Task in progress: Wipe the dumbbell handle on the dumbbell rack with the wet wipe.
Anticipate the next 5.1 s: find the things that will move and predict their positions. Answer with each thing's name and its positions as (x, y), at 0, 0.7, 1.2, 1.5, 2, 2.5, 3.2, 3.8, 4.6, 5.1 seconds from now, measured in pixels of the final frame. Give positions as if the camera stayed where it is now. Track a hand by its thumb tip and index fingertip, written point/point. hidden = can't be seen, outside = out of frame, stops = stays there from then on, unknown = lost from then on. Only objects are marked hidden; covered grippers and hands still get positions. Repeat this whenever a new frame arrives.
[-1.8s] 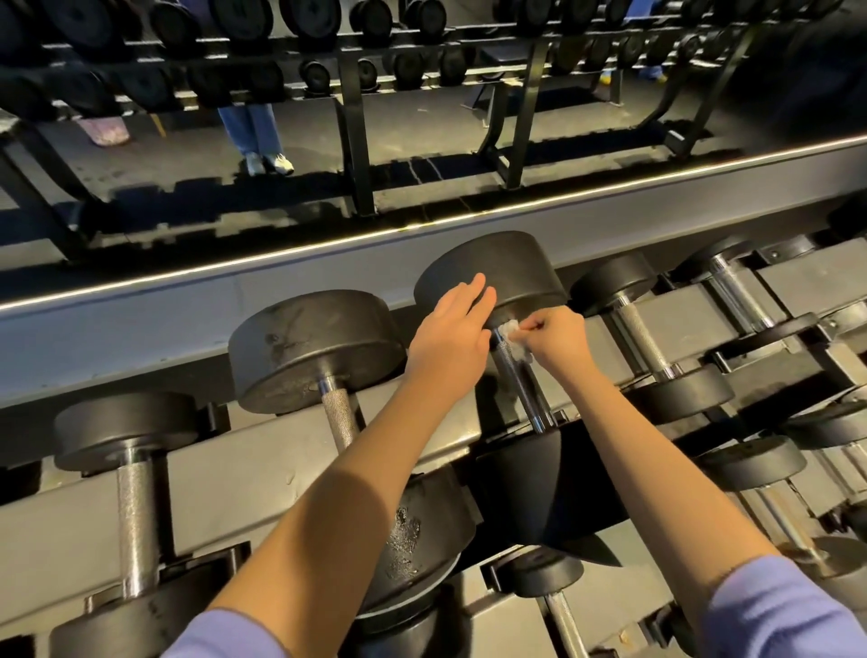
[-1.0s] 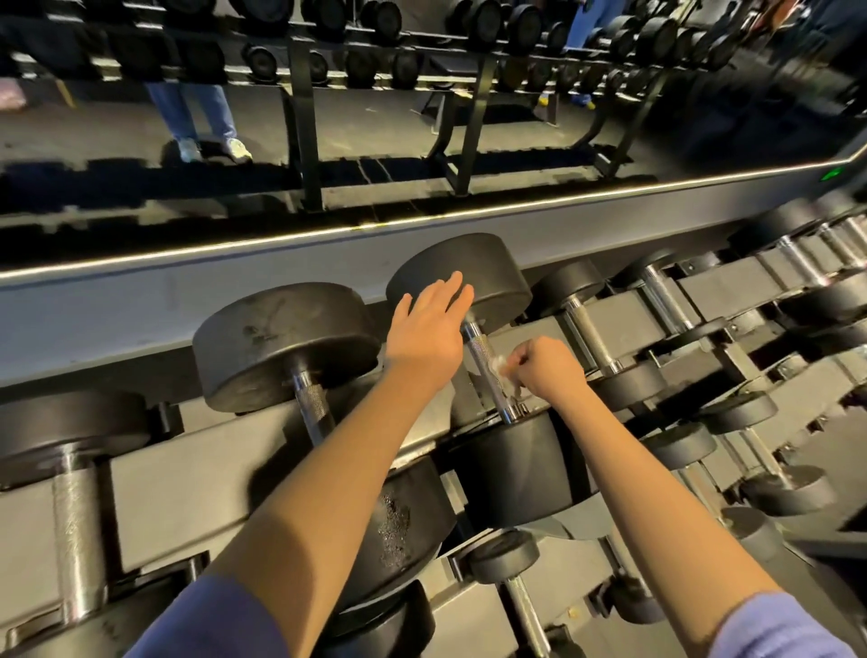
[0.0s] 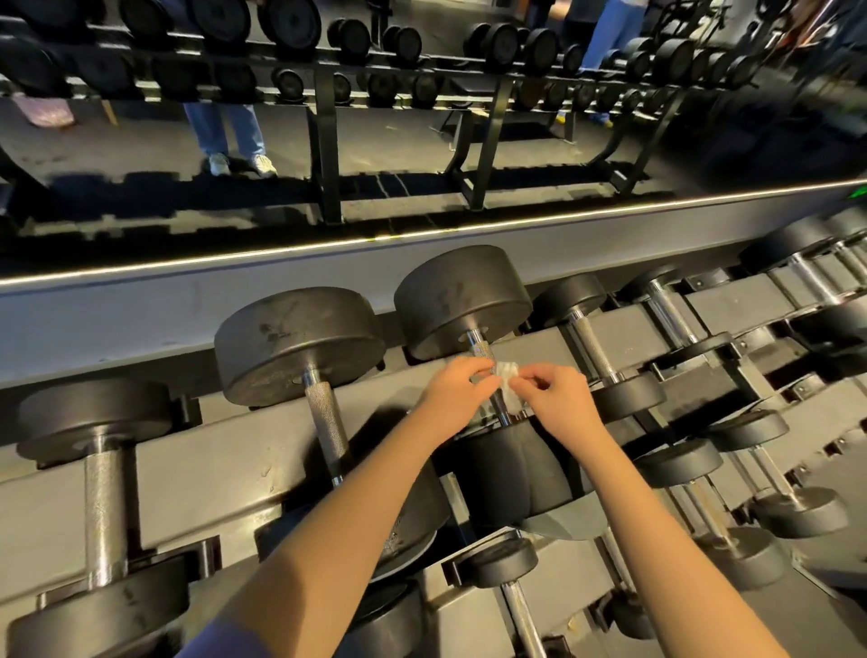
small white wet wipe: (507, 372) (478, 358) (491, 387) (474, 354) (503, 406) (528, 359) (482, 335) (509, 399) (603, 520) (586, 628)
left hand: (506, 376)/(504, 370) (473, 346)/(474, 363) (488, 371)/(481, 381) (473, 342)/(473, 355) (498, 394)/(490, 400) (515, 348)/(517, 356) (470, 318)/(474, 285) (475, 321)/(473, 285) (523, 556)/(528, 560) (511, 614)/(510, 585)
right hand: (511, 380)/(508, 383) (529, 383)/(535, 379) (530, 383)/(528, 396) (529, 382)/(526, 398) (528, 384)/(526, 400) (522, 365)/(523, 370) (482, 339)/(488, 350) (516, 399)/(516, 396) (603, 524)/(606, 525) (585, 625)/(587, 630)

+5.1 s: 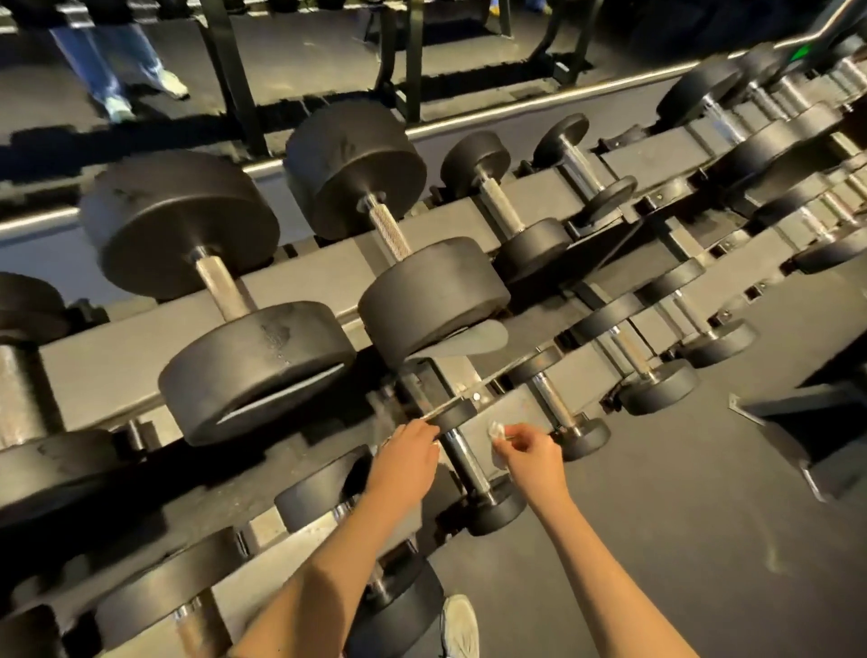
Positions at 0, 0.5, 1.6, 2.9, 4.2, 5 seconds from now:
small white wet wipe: (497, 434) (492, 463) (477, 463) (482, 472) (468, 474) (471, 476)
left hand: (434, 438)/(436, 420) (444, 448)/(435, 418) (446, 456)/(437, 425) (463, 479)/(463, 470) (468, 466)/(467, 468) (467, 469)/(469, 480)
right hand: (496, 432)/(498, 436) (497, 467)/(496, 469) (479, 466)/(483, 466) (486, 472)/(484, 468) (492, 477)/(487, 466) (498, 474)/(488, 467)

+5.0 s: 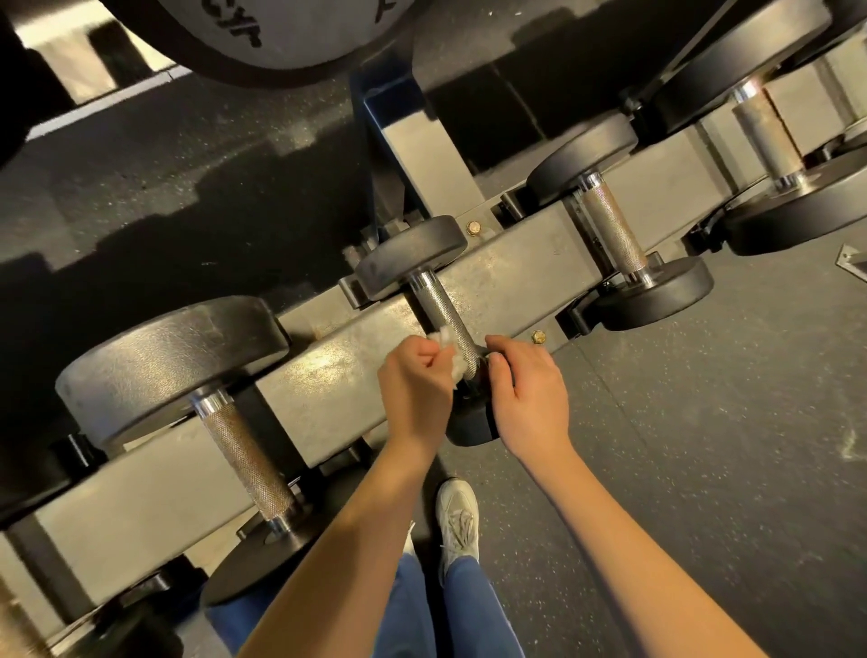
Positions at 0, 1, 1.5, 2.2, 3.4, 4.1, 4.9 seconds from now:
small white wet wipe: (451, 353) (572, 273) (597, 218) (592, 197) (622, 213) (609, 199) (603, 204)
left hand: (444, 343)/(447, 360) (573, 266)/(564, 277) (590, 218)/(599, 226) (591, 195)/(595, 205) (600, 190)/(589, 138) (595, 192)/(588, 141) (592, 194)/(587, 145)
right hand: (497, 351)/(483, 339) (617, 274)/(647, 222) (647, 258)/(637, 229) (654, 251)/(628, 232) (622, 206)/(616, 206) (603, 202)/(610, 197) (597, 204)/(608, 193)

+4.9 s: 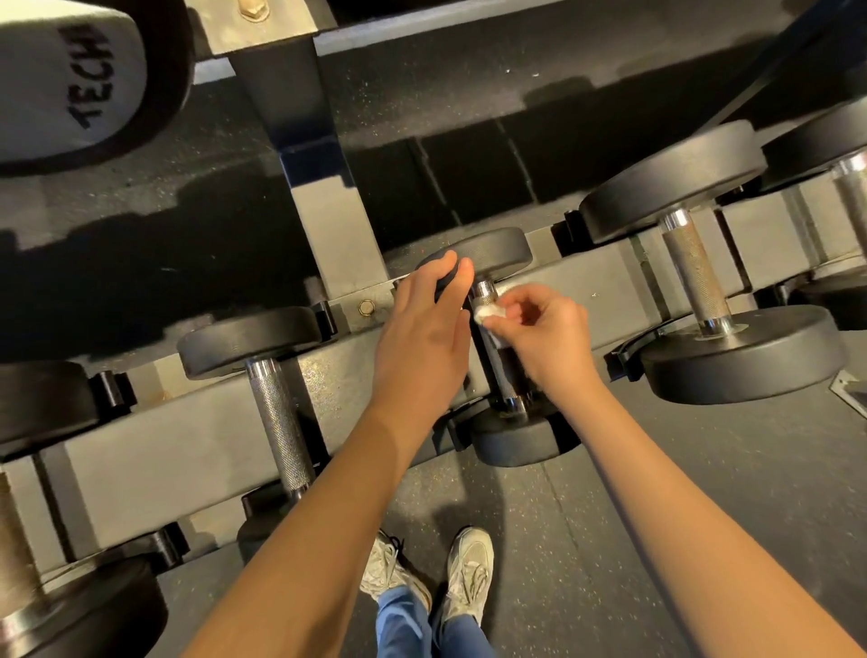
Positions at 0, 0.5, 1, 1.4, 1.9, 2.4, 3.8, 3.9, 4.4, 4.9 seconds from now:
small white wet wipe: (488, 315) (500, 331) (515, 377) (587, 264) outside outside outside outside outside outside
left hand: (458, 309)/(462, 255) (456, 307)/(460, 249) (469, 300)/(464, 247) (455, 120)/(437, 49) outside outside outside outside outside outside
right hand: (481, 314)/(496, 304) (496, 323)/(511, 341) (514, 375)/(527, 383) (582, 268)/(587, 272) outside outside outside outside outside outside

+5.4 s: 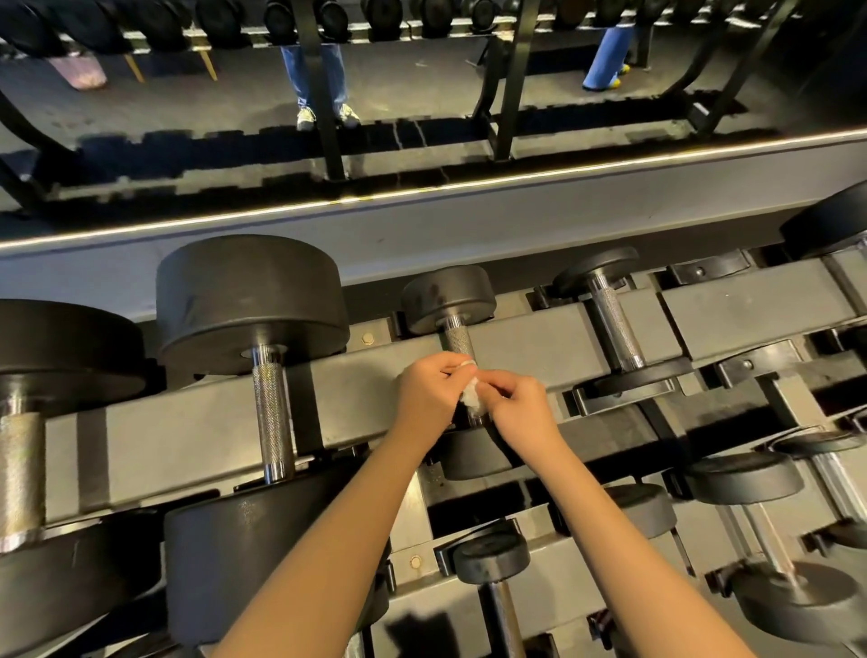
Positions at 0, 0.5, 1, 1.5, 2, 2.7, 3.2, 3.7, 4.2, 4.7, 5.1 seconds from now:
small white wet wipe: (471, 393) (460, 342) (470, 376) (462, 357) (457, 365) (479, 381) (473, 382) (467, 329) (467, 339) (487, 395) (591, 353)
left hand: (468, 365)/(474, 361) (460, 336)/(462, 333) (468, 367)/(465, 375) (454, 354)/(459, 360) (449, 358)/(452, 368) (473, 387)/(478, 396) (444, 314)/(445, 286) (442, 317)/(447, 285) (442, 318)/(447, 285) (453, 328)/(447, 297) (535, 362)/(524, 343)
right hand: (480, 385)/(464, 375) (487, 382)/(483, 382) (493, 383)/(482, 395) (492, 385)/(491, 395) (493, 383)/(492, 387) (487, 385)/(475, 397) (479, 379)/(484, 389) (472, 330)/(471, 334) (470, 336)/(471, 345) (489, 394)/(493, 394) (597, 351)/(595, 351)

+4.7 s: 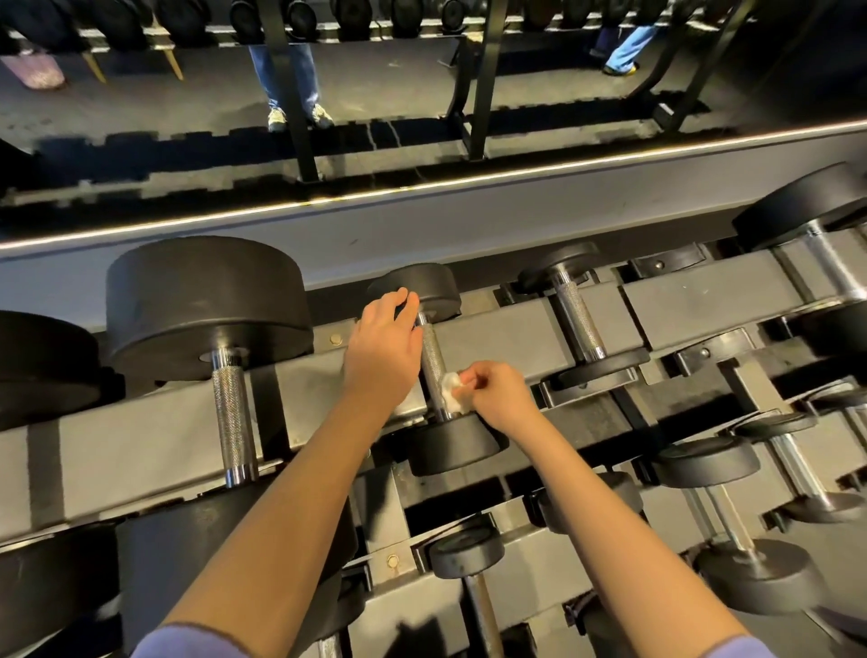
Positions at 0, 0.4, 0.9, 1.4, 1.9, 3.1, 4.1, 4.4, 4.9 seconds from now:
small white wet wipe: (454, 391) (552, 346) (586, 312) (574, 296) (571, 291) (575, 306) (565, 298) (574, 314) (570, 299)
left hand: (416, 326)/(411, 295) (497, 357)/(489, 339) (530, 360)/(522, 312) (531, 358)/(522, 310) (534, 357)/(523, 309) (571, 297)/(574, 295) (565, 283)/(565, 298) (573, 302)/(575, 316) (570, 285)/(570, 296)
right hand: (456, 390)/(460, 389) (558, 344)/(556, 344) (589, 311)/(592, 318) (577, 293)/(580, 300) (580, 287)/(575, 291) (606, 317)/(595, 306) (616, 318)/(602, 311) stops

